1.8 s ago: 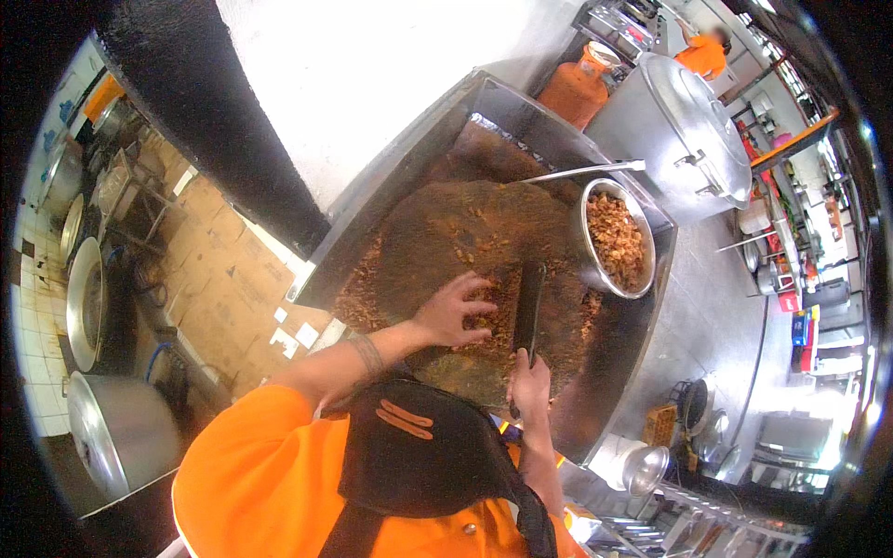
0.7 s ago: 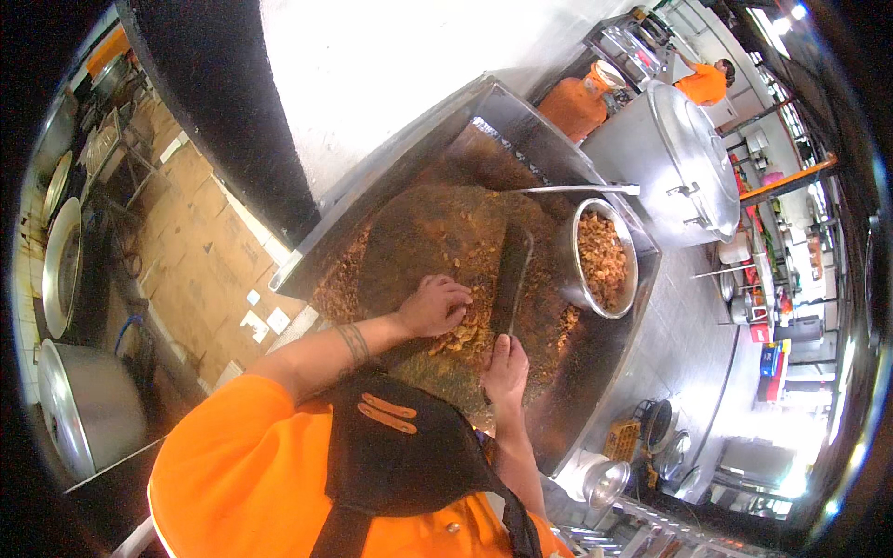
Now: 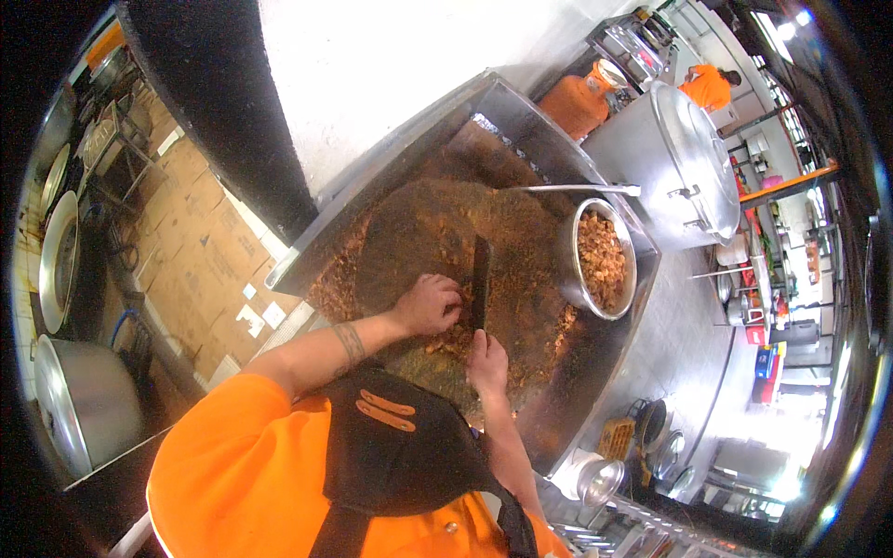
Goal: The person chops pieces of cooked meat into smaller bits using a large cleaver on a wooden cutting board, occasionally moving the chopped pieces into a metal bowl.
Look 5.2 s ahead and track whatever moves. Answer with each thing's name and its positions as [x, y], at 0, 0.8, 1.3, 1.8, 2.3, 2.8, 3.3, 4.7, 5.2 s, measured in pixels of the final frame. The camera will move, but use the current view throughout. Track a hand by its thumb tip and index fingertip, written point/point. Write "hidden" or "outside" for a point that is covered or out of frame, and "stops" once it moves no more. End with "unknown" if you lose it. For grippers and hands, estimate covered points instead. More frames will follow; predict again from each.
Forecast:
large dark cleaver: [480, 285] [474, 288] [490, 275] [501, 279] [485, 277] [497, 274] [484, 278] [507, 278] [484, 275]
left hand: [456, 311]/[456, 302] [445, 317]/[446, 299] [448, 307]/[452, 287] [456, 310]/[462, 297] [459, 306]/[459, 301] [445, 319]/[457, 297] [438, 307]/[434, 288] [462, 310]/[464, 299] [458, 306]/[453, 303]
right hand: [483, 330]/[479, 348] [476, 334]/[472, 354] [492, 318]/[487, 337] [495, 330]/[486, 347] [487, 319]/[487, 338] [497, 322]/[485, 342] [487, 320]/[479, 339] [503, 324]/[485, 349] [489, 318]/[479, 341]

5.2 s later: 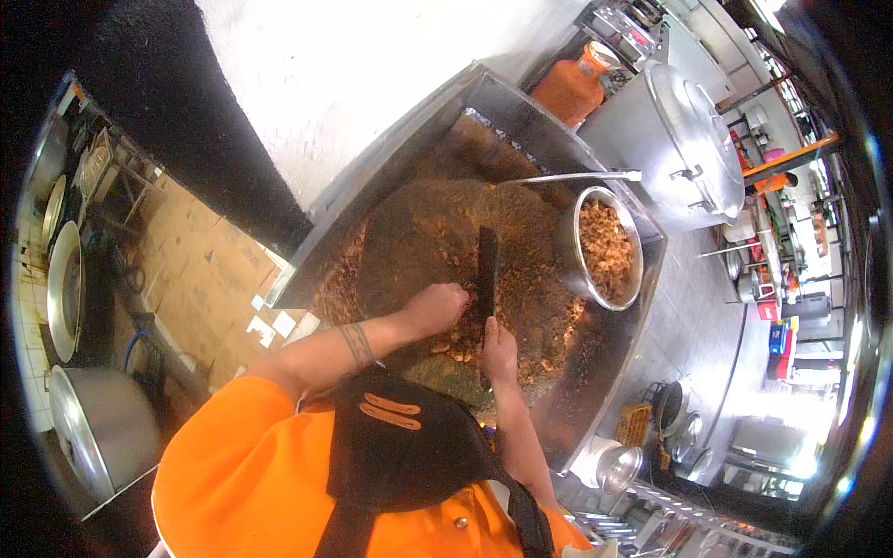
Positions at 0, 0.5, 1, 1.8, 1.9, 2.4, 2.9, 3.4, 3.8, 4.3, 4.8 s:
large dark cleaver: [487, 275] [492, 280] [499, 266] [493, 295] [483, 295] [489, 294] [502, 289] [471, 287] [474, 284] [466, 282] [456, 273]
left hand: [463, 308]/[458, 305] [465, 306]/[461, 304] [460, 304]/[457, 300] [447, 327]/[453, 312] [447, 327]/[453, 312] [456, 320]/[461, 299] [462, 320]/[460, 304] [453, 320]/[451, 311] [453, 319]/[449, 314] [452, 320]/[446, 315] [444, 320]/[441, 311]
right hand: [495, 318]/[486, 342] [504, 318]/[488, 343] [495, 320]/[483, 338] [496, 343]/[490, 360] [492, 342]/[486, 361] [495, 338]/[485, 358] [499, 340]/[488, 361] [485, 335]/[479, 354] [485, 329]/[477, 351] [477, 323]/[471, 345] [472, 318]/[466, 339]

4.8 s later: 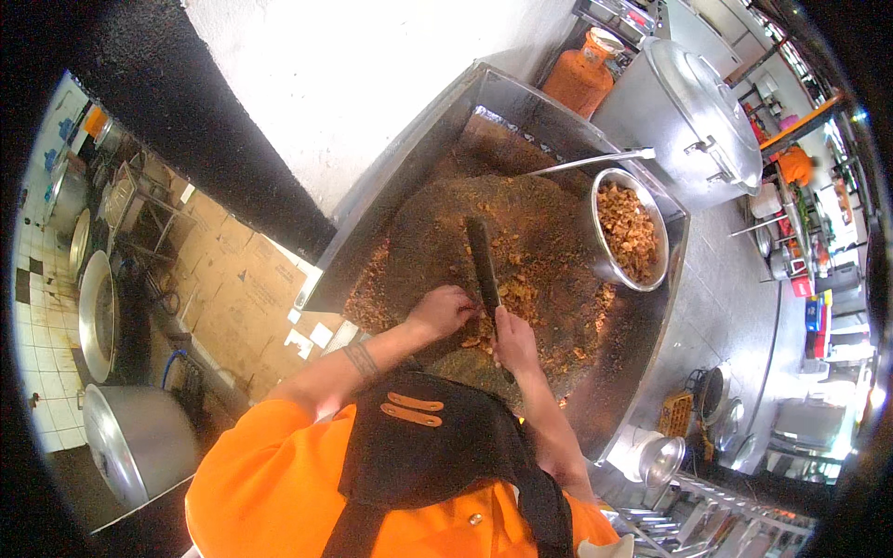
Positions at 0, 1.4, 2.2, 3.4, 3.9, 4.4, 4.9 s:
large dark cleaver: [483, 266] [486, 274] [500, 272] [504, 291] [455, 287] [516, 258] [501, 258]
left hand: [475, 314]/[472, 306] [475, 312]/[470, 309] [471, 296]/[475, 285] [439, 269]/[437, 266] [425, 281]/[426, 270] [483, 312]/[484, 303] [476, 313]/[476, 306]
right hand: [502, 310]/[498, 331] [501, 314]/[496, 339] [514, 313]/[506, 340] [520, 343]/[510, 368] [479, 321]/[483, 343] [528, 312]/[520, 338] [511, 309]/[506, 338]

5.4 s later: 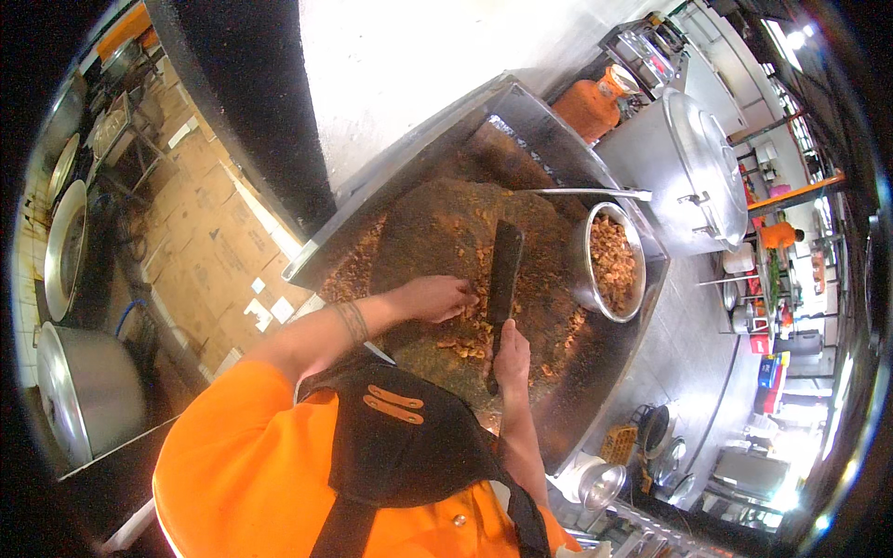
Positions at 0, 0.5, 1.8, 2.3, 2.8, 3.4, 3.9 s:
large dark cleaver: [504, 273] [483, 280] [471, 294] [462, 299] [498, 310] [486, 301] [487, 288]
pile of cooked meat pieces: [477, 319] [470, 321] [458, 320] [486, 315] [476, 322] [468, 318] [469, 319]
left hand: [462, 313]/[471, 301] [462, 320]/[456, 307] [449, 334]/[447, 325] [445, 331]/[444, 325] [461, 342]/[466, 327] [448, 335]/[448, 321] [446, 331]/[447, 322]
right hand: [510, 318]/[491, 343] [495, 318]/[483, 345] [477, 342]/[474, 339] [479, 334]/[466, 348] [495, 342]/[485, 353] [488, 351]/[474, 370] [484, 340]/[472, 361]

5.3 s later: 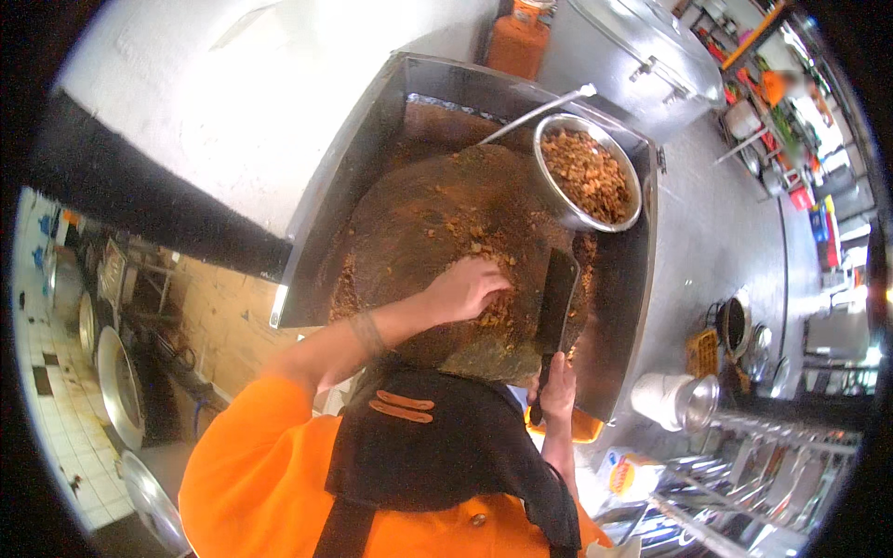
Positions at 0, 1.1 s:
large dark cleaver: [557, 306] [442, 285]
pile of cooked meat pieces: [495, 296] [486, 275]
left hand: [492, 302]/[503, 290] [410, 285]/[409, 268]
right hand: [561, 352]/[538, 376] [474, 318]/[476, 344]

